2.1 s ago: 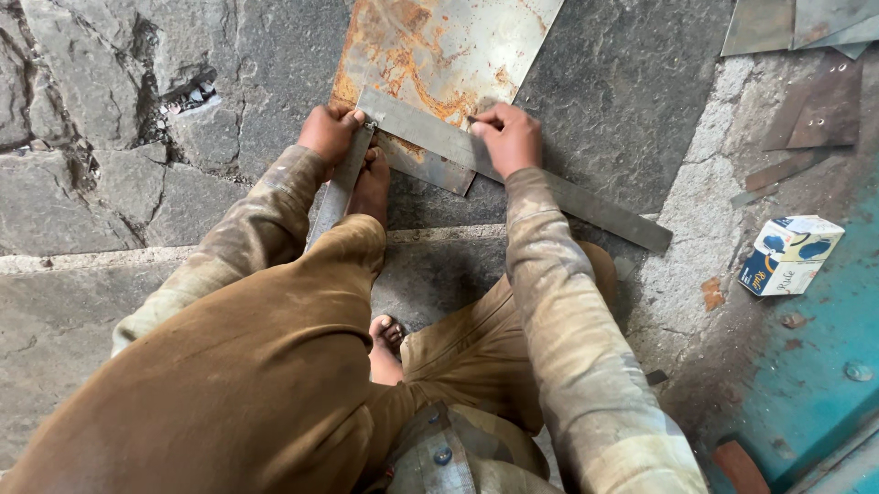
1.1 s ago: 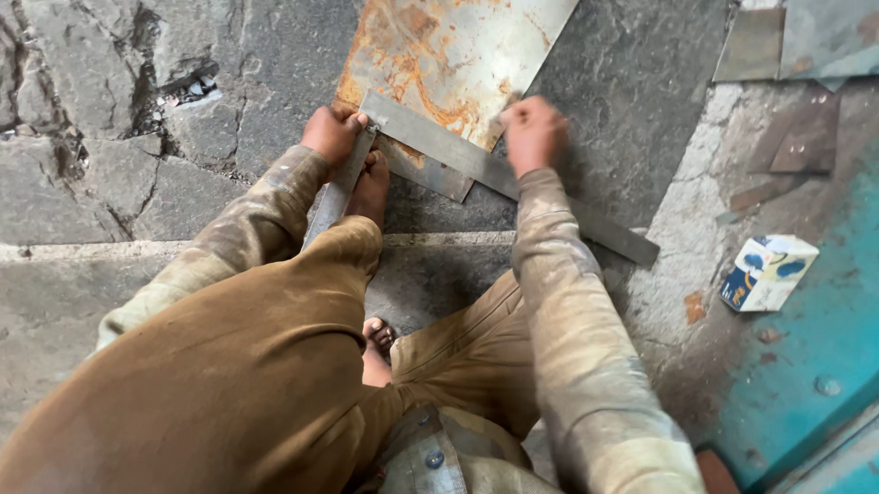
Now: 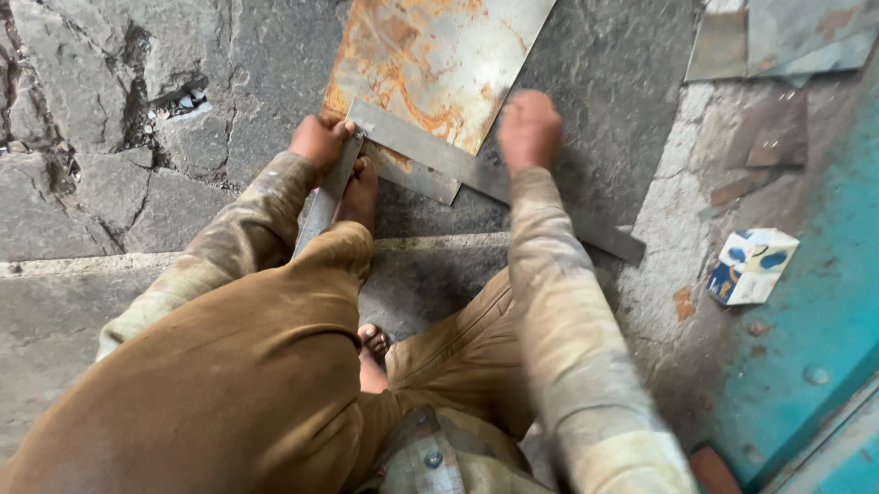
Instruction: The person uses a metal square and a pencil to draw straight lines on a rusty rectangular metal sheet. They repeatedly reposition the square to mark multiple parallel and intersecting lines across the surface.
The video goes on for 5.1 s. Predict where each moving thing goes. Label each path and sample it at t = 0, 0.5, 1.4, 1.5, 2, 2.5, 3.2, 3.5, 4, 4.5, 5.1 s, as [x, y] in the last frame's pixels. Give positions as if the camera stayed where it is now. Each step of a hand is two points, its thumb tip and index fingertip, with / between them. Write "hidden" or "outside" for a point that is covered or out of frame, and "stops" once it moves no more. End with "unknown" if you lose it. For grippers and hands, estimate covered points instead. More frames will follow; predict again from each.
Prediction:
rusty rectangular metal sheet: [433, 62] [433, 62] outside outside [361, 117] stops
L-shaped metal square: [456, 163] [510, 75] [647, 58] [646, 63] [518, 42] [346, 97] [350, 73] [342, 72] [346, 76] [366, 88] [367, 83]
left hand: [352, 123]/[353, 131] outside outside outside [291, 185]/[285, 189] [219, 87]/[184, 27] [209, 39]/[198, 1] [188, 43]/[174, 3] [189, 48]/[178, 8] [223, 60]/[202, 3] [231, 53]/[215, 6]
right hand: [506, 116]/[509, 123] [586, 218]/[595, 185] [619, 244]/[637, 222] [617, 243]/[634, 222] [574, 200]/[585, 169] [435, 148]/[430, 106] [546, 190]/[567, 157] [543, 181]/[563, 147] [547, 174]/[563, 142] [554, 171]/[561, 143] [559, 174]/[571, 144]

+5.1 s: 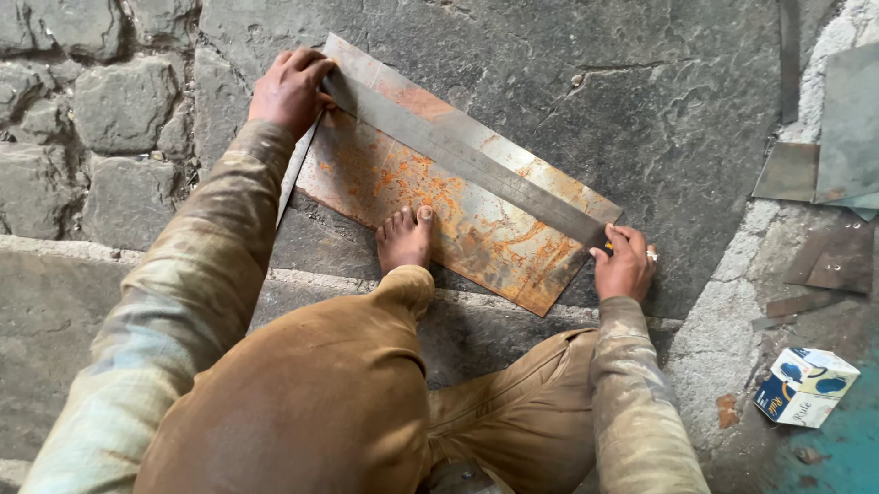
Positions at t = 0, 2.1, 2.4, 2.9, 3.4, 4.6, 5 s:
L-shaped metal square: [439, 145] [393, 127] [387, 125] [398, 137] [420, 135] stops
left hand: [333, 101]/[332, 64] [413, 146]/[333, 92] [411, 146]/[325, 88] [420, 151]/[338, 95] [305, 95]/[307, 65] [317, 98]/[322, 65] [353, 104]/[322, 55]
right hand: [592, 254]/[608, 229] [508, 172]/[490, 164] [511, 161]/[501, 159] [625, 235]/[617, 222] [576, 250]/[597, 222] [582, 249]/[596, 224] [595, 244]/[599, 216]

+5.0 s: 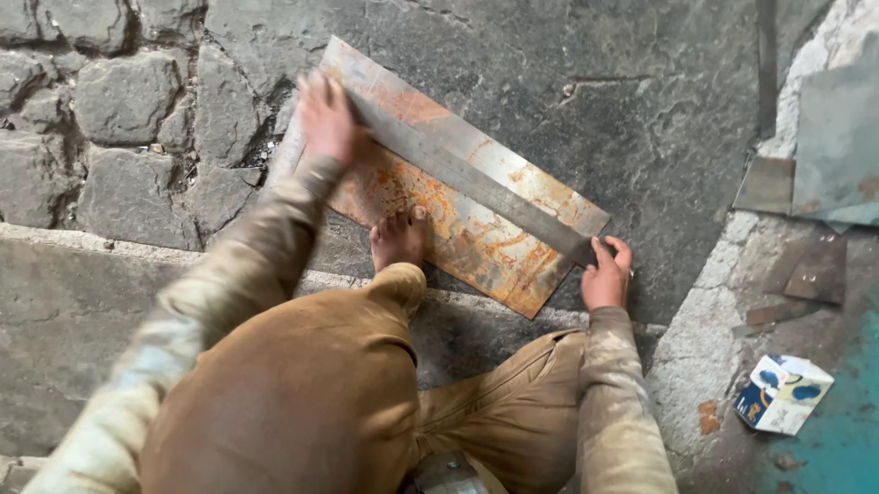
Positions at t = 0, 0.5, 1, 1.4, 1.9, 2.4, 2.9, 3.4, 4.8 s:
L-shaped metal square: [433, 158] [386, 133] [417, 150] [431, 154] [460, 163] [460, 168] [454, 170] [450, 165] [450, 178]
left hand: [367, 124]/[340, 77] [441, 172]/[392, 135] [451, 183]/[374, 121] [454, 185]/[380, 122] [442, 177]/[445, 138] [442, 170]/[447, 146] [445, 168]/[447, 150] [436, 168]/[442, 154] [438, 174]/[452, 160]
right hand: [591, 263]/[596, 237] [395, 117]/[387, 111] [622, 251]/[593, 238] [610, 254]/[592, 248] [606, 276]/[634, 252] [604, 279]/[626, 257] [629, 272]/[635, 256] [602, 245]/[605, 236] [621, 238]/[627, 237]

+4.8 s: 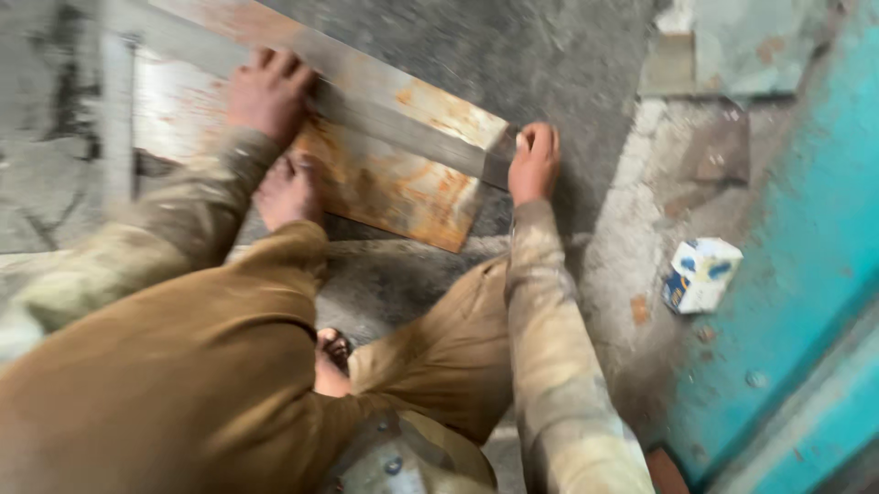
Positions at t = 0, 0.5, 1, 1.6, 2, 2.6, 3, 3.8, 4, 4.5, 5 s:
rusty rectangular metal sheet: [327, 126] [327, 126] [327, 126] [327, 126] [327, 126] [327, 126] [327, 126] [349, 53] stops
L-shaped metal square: [316, 99] [329, 90] [327, 94] [322, 89] [304, 88] [306, 91] [326, 96] [353, 17] [339, 23] [293, 115] [289, 114]
small yellow and black pencil: hidden [481, 146] [480, 152] [482, 144] [405, 109] [267, 47] hidden hidden hidden hidden [513, 182]
left hand: [299, 96]/[310, 76] [192, 58]/[150, 20] [189, 59]/[150, 28] [190, 57]/[151, 33] [197, 68]/outside [203, 73]/outside [207, 72]/outside [185, 18]/[138, 3] [185, 24]/[140, 10] [311, 150]/[287, 151] [327, 157]/[308, 163]
right hand: [522, 138]/[528, 136] [462, 171]/[477, 135] [462, 170]/[477, 136] [464, 166]/[478, 137] [301, 66]/[297, 50] [273, 51]/[270, 42] [386, 15]/[387, 4] [466, 142]/[506, 69] [489, 106]/[518, 63] [504, 197]/[512, 156] [500, 195]/[510, 163]

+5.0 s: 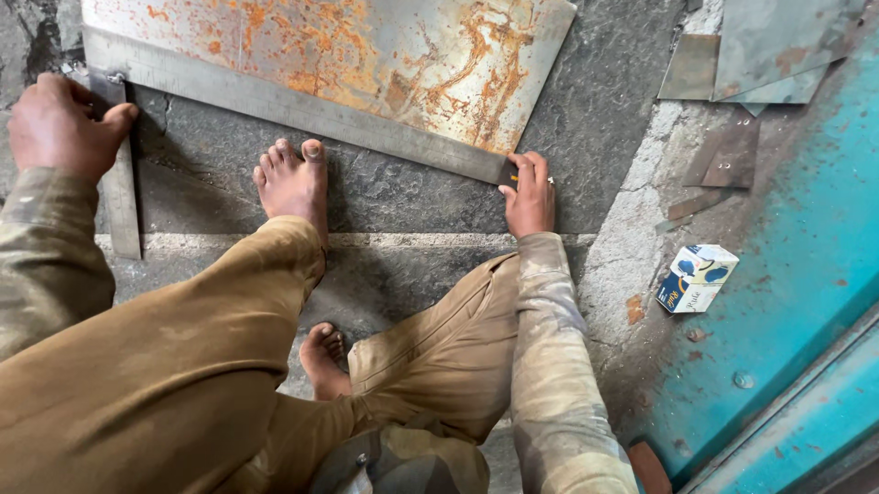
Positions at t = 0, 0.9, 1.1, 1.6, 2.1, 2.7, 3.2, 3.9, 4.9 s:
L-shaped metal square: [275, 104] [313, 124] [309, 119] [283, 113] [290, 114] [311, 117] [309, 117] [287, 109] [315, 127]
left hand: [317, 151]/[297, 155] [156, 100]/[141, 56] [233, 122]/[221, 95] [331, 143]/[299, 135] [338, 146]/[313, 143] [152, 99]/[133, 47] [159, 99]/[139, 50] [342, 141]/[320, 139] [317, 133]/[227, 102]
right hand: [499, 190]/[511, 157] [493, 190]/[508, 160] [488, 186]/[503, 154] [479, 188]/[492, 155] [481, 188]/[494, 159] [487, 183]/[496, 153] [488, 183]/[497, 153] [487, 185]/[500, 157] [494, 156]/[496, 126]

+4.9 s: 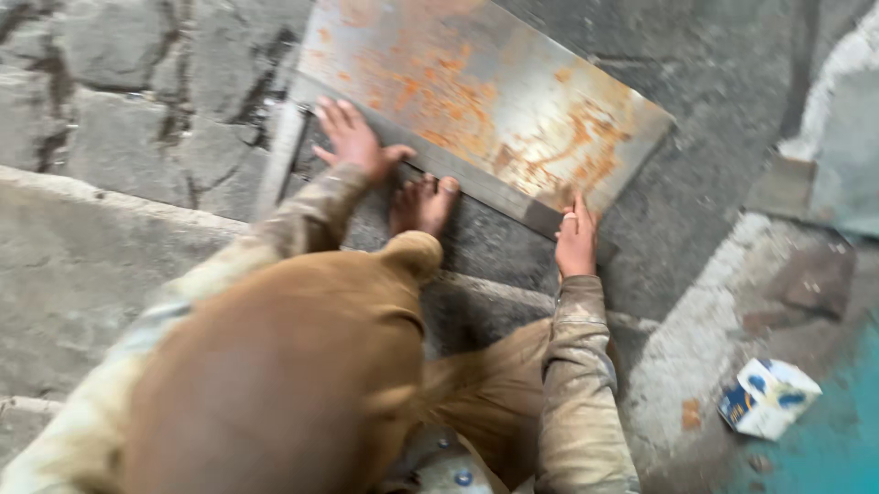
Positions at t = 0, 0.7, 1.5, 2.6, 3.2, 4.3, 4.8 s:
L-shaped metal square: [419, 154] [370, 145] [369, 129] [390, 134] [388, 128] stops
left hand: [422, 159]/[357, 118] [379, 157]/[297, 104] [470, 215]/[501, 203] [451, 198]/[484, 184] [448, 174]/[458, 136] [438, 164]/[456, 140] [439, 167]/[454, 139]
right hand: [565, 212]/[572, 187] [382, 131]/[378, 128] [534, 184]/[520, 176] [616, 230]/[620, 212] [582, 245]/[607, 219] [576, 203]/[579, 194] [576, 202]/[578, 195]

